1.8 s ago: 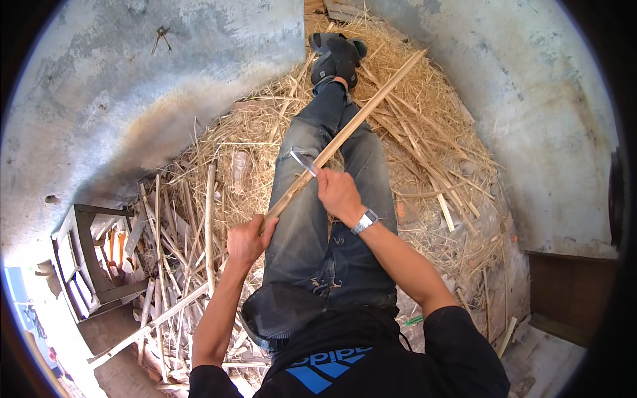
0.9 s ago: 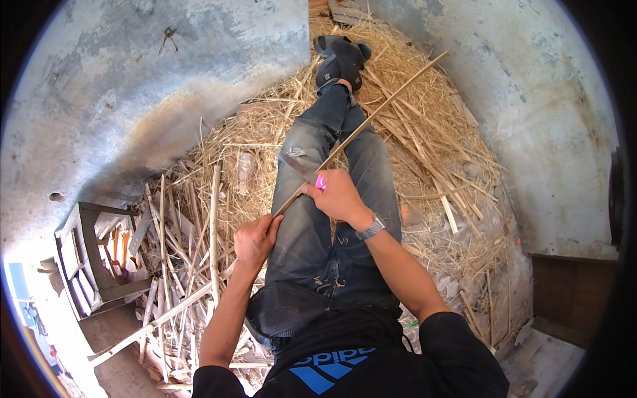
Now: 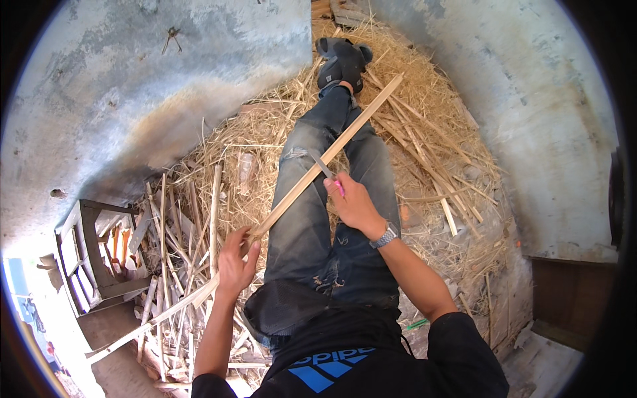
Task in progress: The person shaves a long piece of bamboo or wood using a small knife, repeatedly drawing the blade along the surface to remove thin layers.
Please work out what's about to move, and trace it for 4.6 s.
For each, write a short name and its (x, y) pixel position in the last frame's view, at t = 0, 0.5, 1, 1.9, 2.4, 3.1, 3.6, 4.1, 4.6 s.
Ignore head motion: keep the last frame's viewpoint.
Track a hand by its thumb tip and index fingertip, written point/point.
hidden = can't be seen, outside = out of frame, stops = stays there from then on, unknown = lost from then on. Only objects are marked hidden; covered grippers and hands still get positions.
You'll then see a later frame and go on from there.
long flat bamboo strip: (293, 195) (296, 198) (281, 227) (281, 166) (276, 184) (277, 199) (285, 197) (290, 181) (289, 188)
small knife with pink handle: (330, 175) (304, 211) (342, 166) (343, 105) (389, 85) (389, 101) (394, 96) (333, 149) (371, 111)
left hand: (256, 240)/(249, 230) (268, 236)/(259, 233) (242, 271)/(235, 270) (237, 229)/(228, 227) (232, 234)/(225, 233) (228, 251)/(222, 249) (243, 249)/(237, 246) (259, 225)/(252, 221) (254, 237)/(247, 233)
right hand: (328, 181)/(336, 190) (300, 216)/(321, 221) (338, 169)/(354, 178) (339, 107)/(357, 121) (384, 87)/(392, 106) (387, 102)/(397, 117) (388, 87)/(387, 112) (330, 150)/(351, 164) (370, 111)/(383, 125)

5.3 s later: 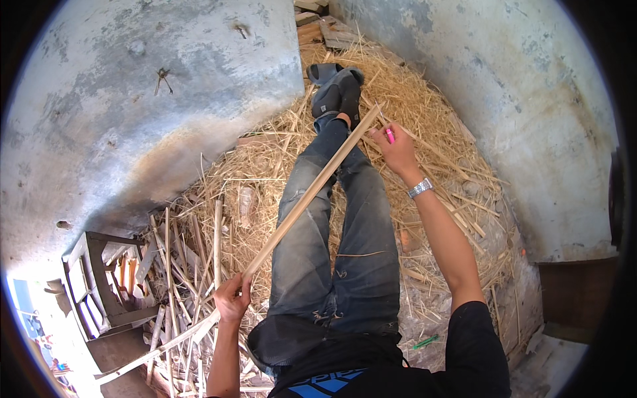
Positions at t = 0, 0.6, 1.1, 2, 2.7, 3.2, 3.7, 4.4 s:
long flat bamboo strip: (288, 222) (287, 221) (281, 228) (274, 229) (278, 226) (289, 219) (302, 197) (283, 219)
small knife with pink handle: (386, 127) (373, 97) (453, 85) (375, 120) (374, 118) (340, 155) (311, 205) (377, 129)
left hand: (246, 278)/(240, 274) (244, 276)/(239, 272) (238, 287)/(232, 283) (238, 276)/(232, 269) (238, 276)/(232, 270) (260, 257)/(254, 251) (288, 222)/(278, 221) (254, 261)/(246, 258)
right hand: (374, 128)/(385, 138) (373, 107)/(378, 106) (444, 76)/(450, 84) (375, 122)/(391, 135) (378, 117)/(380, 128) (345, 158)/(350, 165) (315, 206)/(326, 215) (359, 133)/(376, 144)

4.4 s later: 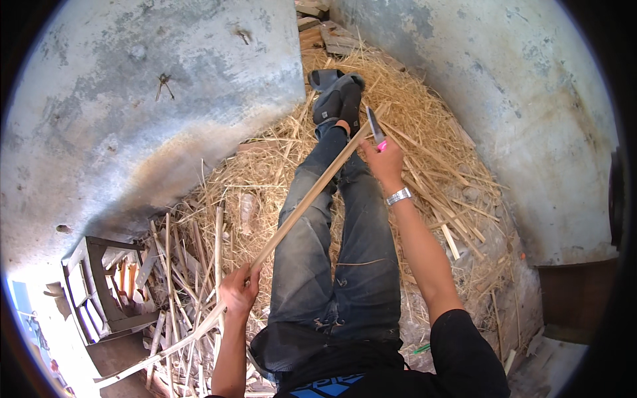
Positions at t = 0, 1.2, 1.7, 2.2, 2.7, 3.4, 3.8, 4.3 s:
long flat bamboo strip: (286, 227) (287, 225) (275, 233) (216, 207) (349, 141) (331, 131) (333, 146) (335, 153)
small knife with pink handle: (379, 137) (360, 149) (385, 142) (338, 193) (367, 151) (322, 213) (324, 246) (322, 242)
left hand: (256, 268)/(248, 266) (254, 277)/(246, 274) (235, 276)/(230, 273) (159, 211)/(138, 193) (292, 249)/(296, 245) (294, 238)/(294, 240) (298, 237)/(300, 239) (293, 246)/(295, 251)
right hand: (362, 141)/(378, 152) (366, 148)/(371, 161) (381, 144)/(382, 135) (334, 209)/(341, 200) (340, 151)/(347, 157) (326, 217)/(328, 218) (322, 251)/(338, 252) (319, 248)/(338, 243)

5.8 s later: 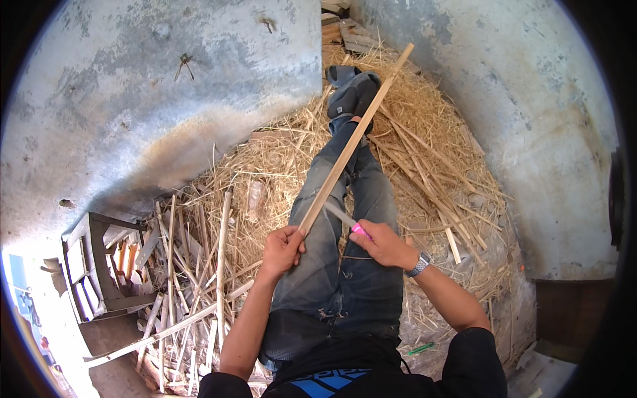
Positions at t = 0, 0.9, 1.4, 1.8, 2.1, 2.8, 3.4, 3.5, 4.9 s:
long flat bamboo strip: (351, 144) (345, 164) (341, 164) (338, 170) (340, 172) (334, 180) (332, 189) (334, 191) (329, 188)
small knife with pink handle: (350, 222) (346, 242) (347, 232) (351, 222) (344, 235) (337, 242) (367, 199) (384, 186) (348, 242)
left hand: (302, 230)/(308, 237) (286, 264)/(294, 270) (288, 265)/(295, 272) (285, 274)/(292, 280) (282, 277)/(289, 282) (265, 297)/(269, 301) (263, 308)/(266, 312) (261, 312)/(264, 316) (301, 253)/(301, 255)
right hand: (353, 234)/(360, 236) (345, 250)/(361, 255) (345, 240)/(361, 246) (349, 232)/(363, 238) (345, 239)/(360, 243) (336, 248)/(354, 249) (365, 213)/(379, 219) (379, 200)/(391, 209) (344, 250)/(360, 255)

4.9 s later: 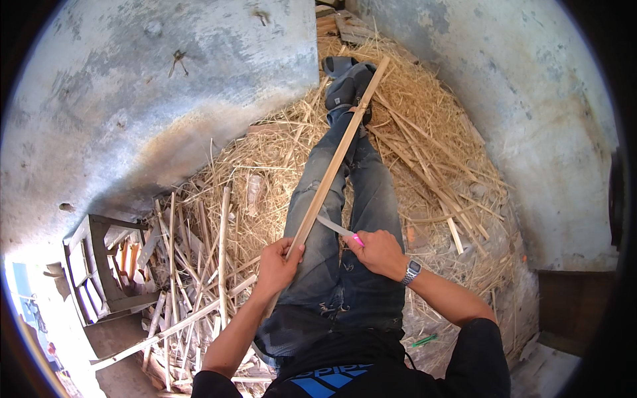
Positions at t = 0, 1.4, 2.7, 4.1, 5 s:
long flat bamboo strip: (327, 180) (328, 193) (329, 193) (327, 188) (325, 188)
small knife with pink handle: (348, 234) (375, 178) (347, 174) (351, 183) (345, 155)
left hand: (301, 246)/(302, 249) (270, 289)/(271, 289) (280, 268)/(286, 283) (282, 258)/(281, 274) (282, 255)/(282, 272)
right hand: (345, 242)/(361, 247) (374, 182)/(382, 197) (354, 173)/(360, 192) (359, 185)/(359, 206) (355, 154)/(356, 173)

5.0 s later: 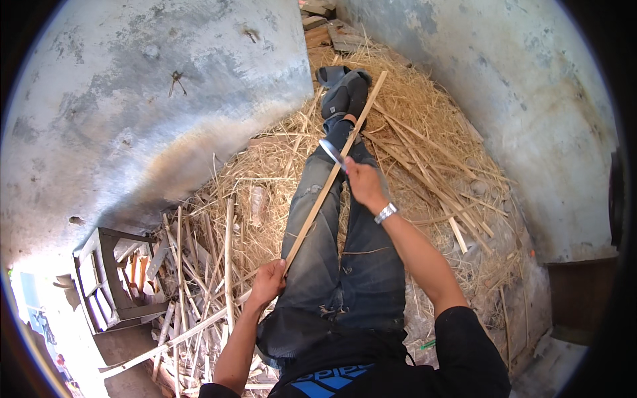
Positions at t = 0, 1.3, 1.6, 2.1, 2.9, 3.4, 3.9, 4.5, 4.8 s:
long flat bamboo strip: (323, 194) (196, 184) (252, 230) (297, 247) (305, 246) (306, 243) (295, 247) (297, 258) (293, 255)
small knife with pink handle: (340, 161) (391, 205) (412, 203) (389, 190) (344, 202) (336, 222) (331, 218) (435, 150) (408, 162)
left hand: (283, 259)/(285, 276) (334, 241)/(338, 239) (267, 225)/(264, 209) (299, 250)/(293, 254) (303, 255)/(296, 259) (297, 258)/(292, 259) (288, 260)/(283, 263) (271, 282)/(267, 284) (275, 281)/(270, 284)
right hand: (349, 159)/(353, 178) (363, 217)/(371, 222) (385, 220)/(404, 224) (378, 210)/(382, 210) (340, 219)/(357, 217) (346, 224)/(361, 222) (342, 213)/(359, 211) (417, 153)/(424, 161) (400, 164)/(404, 171)

